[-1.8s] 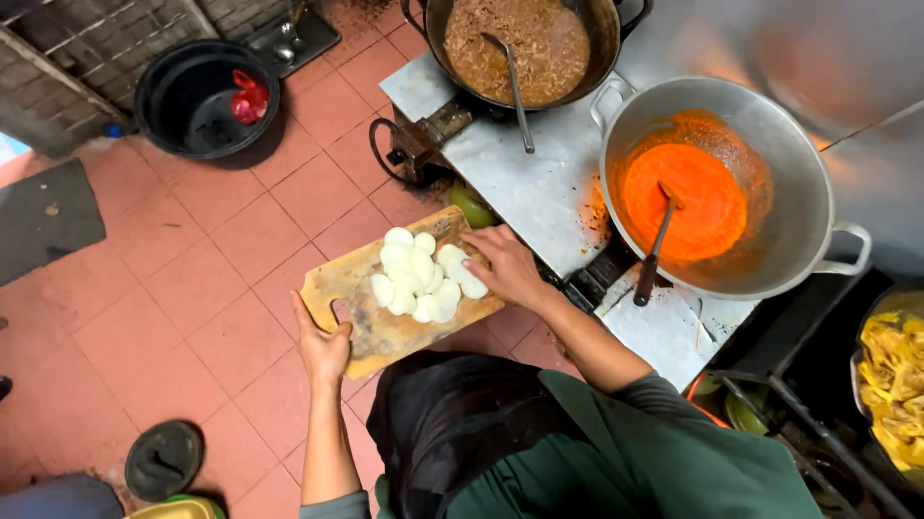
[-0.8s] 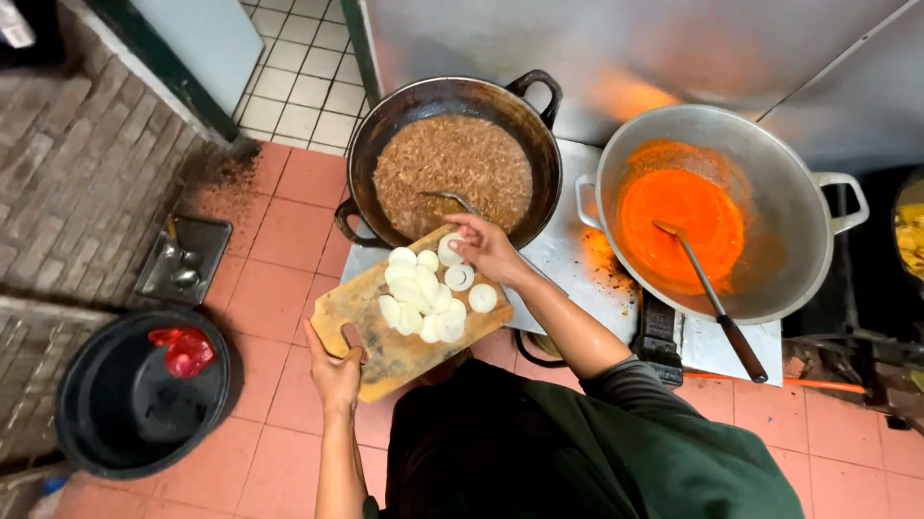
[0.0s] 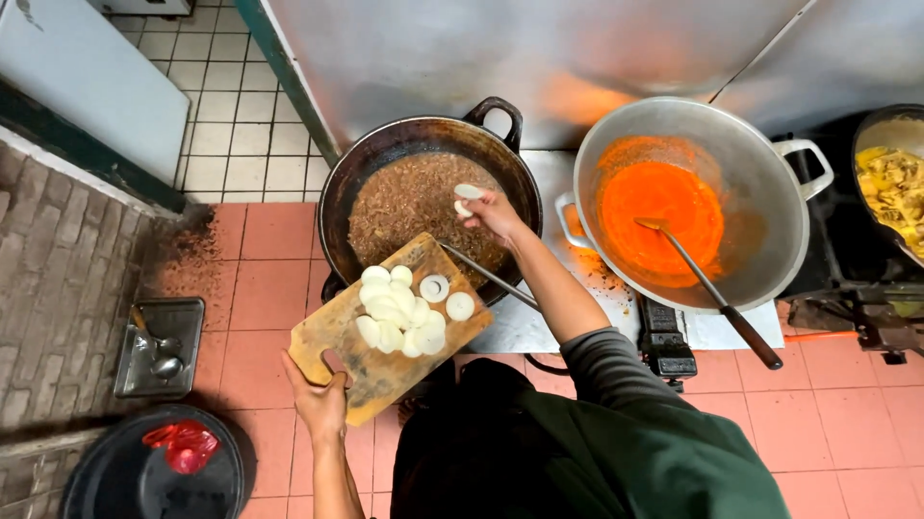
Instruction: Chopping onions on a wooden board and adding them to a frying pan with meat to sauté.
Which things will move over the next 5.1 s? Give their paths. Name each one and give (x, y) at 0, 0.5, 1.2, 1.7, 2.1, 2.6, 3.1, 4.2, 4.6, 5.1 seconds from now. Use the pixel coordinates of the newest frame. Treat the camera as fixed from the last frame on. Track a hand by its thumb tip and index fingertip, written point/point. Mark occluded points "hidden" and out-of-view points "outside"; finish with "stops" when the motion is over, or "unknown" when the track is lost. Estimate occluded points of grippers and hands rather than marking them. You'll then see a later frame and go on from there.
wooden cutting board: (388, 327) (364, 325) (355, 318) (361, 310) (357, 298) (369, 301) (374, 299) (395, 312) stops
pile of sliced onion: (406, 310) (379, 308) (370, 301) (374, 293) (369, 282) (382, 284) (385, 282) (408, 294) (416, 300) (414, 299)
left hand: (341, 375)/(283, 351) (317, 374)/(257, 353) (310, 369)/(247, 349) (314, 359)/(253, 341) (318, 345)/(256, 328) (325, 347)/(264, 327) (331, 343)/(273, 325) (346, 343)/(289, 317) (354, 341)/(296, 314) (353, 343)/(296, 319)
right hand: (464, 202)/(456, 197) (434, 189)/(426, 180) (449, 190)/(446, 184) (465, 190)/(451, 179) (426, 274)/(415, 256) (471, 190)/(467, 186) (412, 275)/(393, 251) (407, 257)/(389, 259) (417, 274)/(392, 284) (437, 210)/(418, 217)

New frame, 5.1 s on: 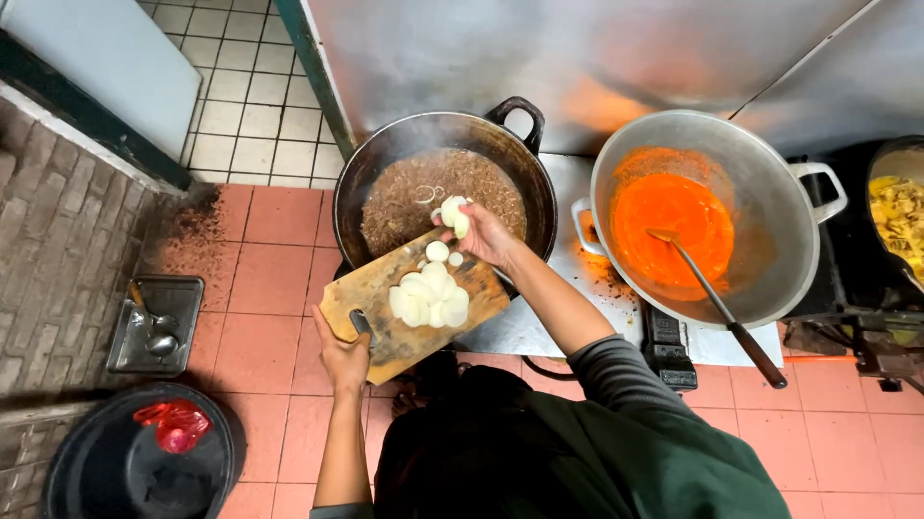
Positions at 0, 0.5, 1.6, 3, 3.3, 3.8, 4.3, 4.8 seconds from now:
wooden cutting board: (413, 304) (402, 307) (357, 314) (384, 283) (386, 289) (403, 294) stops
pile of sliced onion: (429, 293) (418, 298) (375, 304) (388, 266) (389, 271) (404, 285) stops
left hand: (366, 332)/(310, 304) (356, 345)/(298, 318) (318, 363)/(252, 346) (343, 325)/(283, 306) (344, 330)/(285, 311) (358, 328)/(301, 302) (360, 327)/(303, 300) (355, 330)/(299, 306)
right hand: (461, 205)/(440, 210) (470, 194)/(459, 189) (466, 195)/(466, 190) (485, 218)/(473, 211) (484, 218)/(481, 183) (424, 261)/(402, 249) (463, 220)/(455, 217) (477, 205)/(472, 199)

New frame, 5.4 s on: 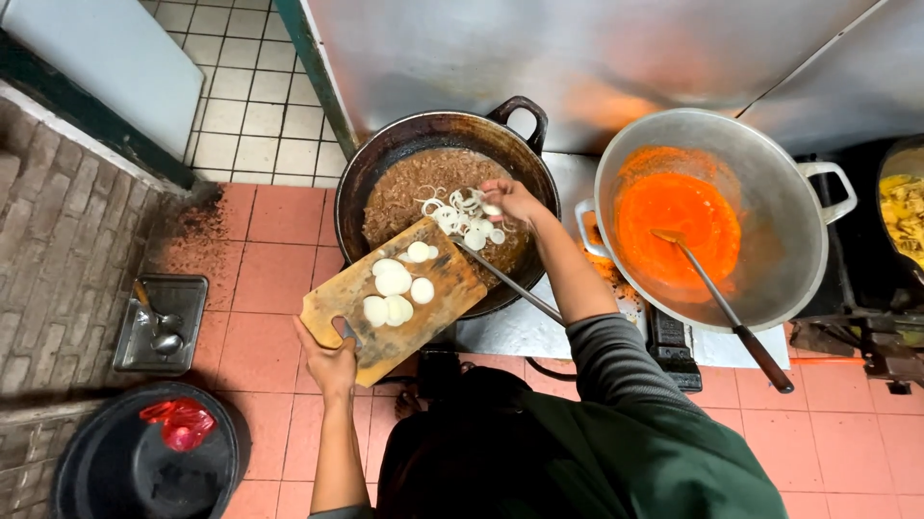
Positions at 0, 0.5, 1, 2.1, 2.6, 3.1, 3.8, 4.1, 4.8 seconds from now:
wooden cutting board: (393, 300) (396, 302) (404, 299) (409, 295) (411, 287) (422, 294) (421, 290) (415, 288) (419, 274)
pile of sliced onion: (397, 287) (401, 289) (407, 287) (407, 286) (409, 279) (419, 280) (460, 213) (466, 209) (468, 216)
left hand: (350, 341)/(292, 318) (354, 340)/(296, 317) (361, 333)/(304, 309) (364, 326)/(306, 301) (365, 321)/(309, 295) (376, 319)/(323, 288) (374, 319)/(320, 287) (369, 318)/(314, 289) (374, 305)/(321, 276)
right hand: (486, 200)/(482, 189) (481, 205)/(476, 189) (441, 249)/(443, 236) (452, 271)/(446, 266) (474, 236)/(452, 207) (426, 266)/(411, 251) (468, 210)/(459, 200) (477, 193)/(479, 181) (483, 214)/(484, 198)

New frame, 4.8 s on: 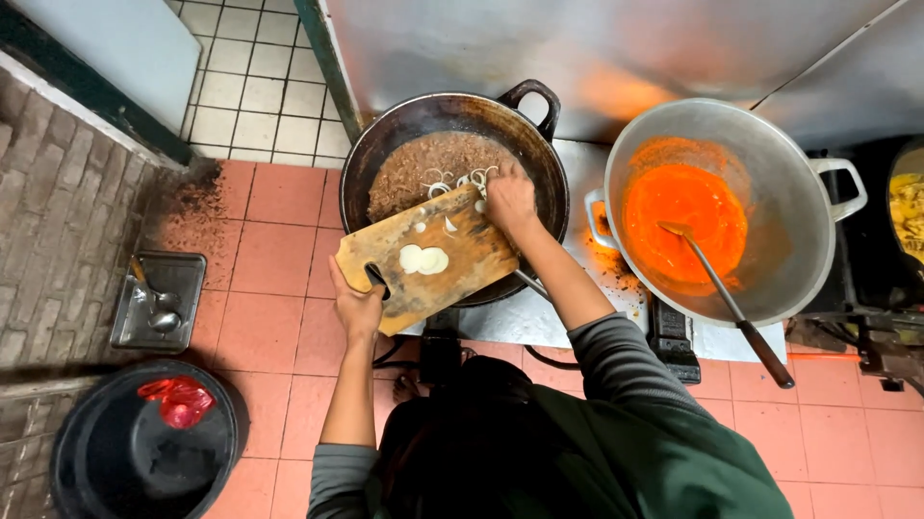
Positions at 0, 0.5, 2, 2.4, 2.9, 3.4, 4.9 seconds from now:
wooden cutting board: (426, 258) (429, 260) (412, 264) (378, 270) (355, 257) (234, 390) (286, 350)
pile of sliced onion: (465, 182) (465, 182) (465, 182) (465, 182) (465, 182) (465, 182) (460, 240)
long metal spatula: (530, 283) (530, 283) (530, 283) (530, 283) (537, 295) (520, 358) (564, 268)
left hand: (380, 288)/(326, 257) (384, 285)/(333, 252) (372, 296)/(312, 260) (344, 315)/(283, 286) (330, 323)/(293, 327) (230, 438)/(211, 442) (222, 435)/(245, 416)
right hand: (492, 199)/(493, 183) (434, 270)/(404, 265) (401, 233)/(395, 214) (488, 202)/(477, 193) (536, 311)/(549, 290) (592, 299)/(595, 280) (598, 231)/(600, 232)

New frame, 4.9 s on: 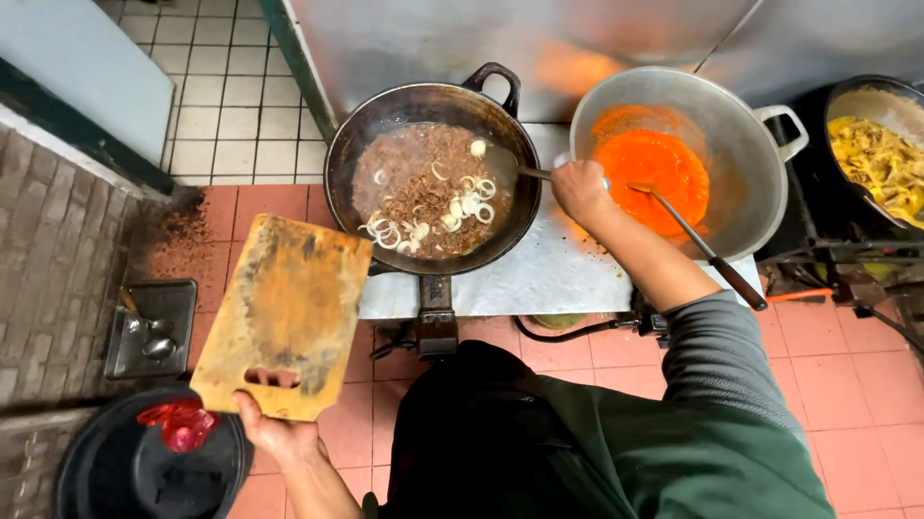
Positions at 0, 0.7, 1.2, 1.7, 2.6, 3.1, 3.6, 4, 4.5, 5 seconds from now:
wooden cutting board: (286, 317) (309, 323) (297, 323) (290, 334) (295, 340) (292, 343) (298, 325) stops
pile of sliced onion: (442, 211) (439, 205) (441, 206) (424, 203) (409, 205) (413, 198) (422, 199) (415, 200) (422, 201) (425, 196)
long metal spatula: (528, 172) (502, 200) (525, 178) (507, 183) (424, 171) (462, 156) (466, 149) (439, 149) (466, 166) (513, 135)
left hand: (232, 398)/(252, 382) (261, 384)/(269, 372) (248, 392)/(256, 378) (247, 405)/(254, 392) (253, 406)/(259, 393) (252, 409)/(261, 397) (254, 389)/(263, 378) (257, 394)/(266, 383) (261, 385)/(270, 375) (259, 393)/(267, 382)
right hand: (568, 183)/(570, 185) (523, 221)/(535, 217) (560, 178)/(562, 179) (550, 182)/(557, 174) (498, 196)/(489, 171) (520, 187)/(515, 164) (523, 179)/(520, 158) (506, 175)/(505, 165) (524, 185)/(522, 172) (560, 164)/(563, 149)

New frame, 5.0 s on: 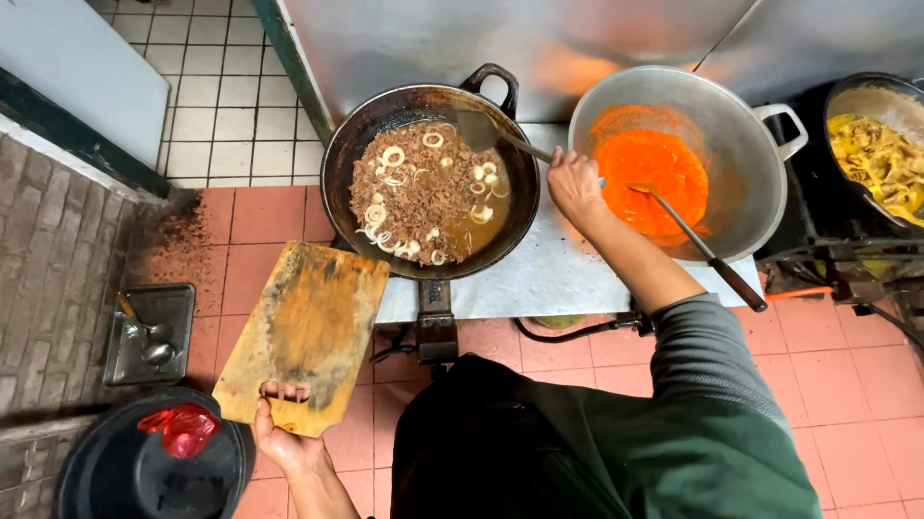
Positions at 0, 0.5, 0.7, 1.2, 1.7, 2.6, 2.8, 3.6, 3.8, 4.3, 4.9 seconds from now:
wooden cutting board: (305, 336) (306, 323) (305, 325) (296, 334) (298, 332) (301, 332) (304, 322) (309, 324) (308, 320) (299, 311) (238, 311)
long metal spatula: (513, 141) (491, 161) (453, 157) (449, 180) (527, 206) (476, 162) (484, 162) (466, 126) (471, 130) (521, 161) (471, 184)
left hand: (261, 403)/(268, 390) (262, 385)/(271, 375) (263, 388)/(272, 376) (254, 400)/(262, 388) (259, 397)/(267, 386) (261, 394)/(271, 385) (265, 387)/(271, 377) (279, 388)/(283, 379) (280, 385)/(284, 375) (266, 382)/(271, 369) (186, 382)/(199, 371)
right hand: (560, 167)/(563, 152) (555, 186)/(555, 171) (523, 183)/(514, 157) (508, 191)/(502, 171) (564, 183)/(576, 181) (544, 194)/(539, 178) (546, 192)/(539, 170) (510, 130)/(515, 129) (505, 120)/(499, 111) (558, 158)/(569, 157) (533, 217)/(522, 196)

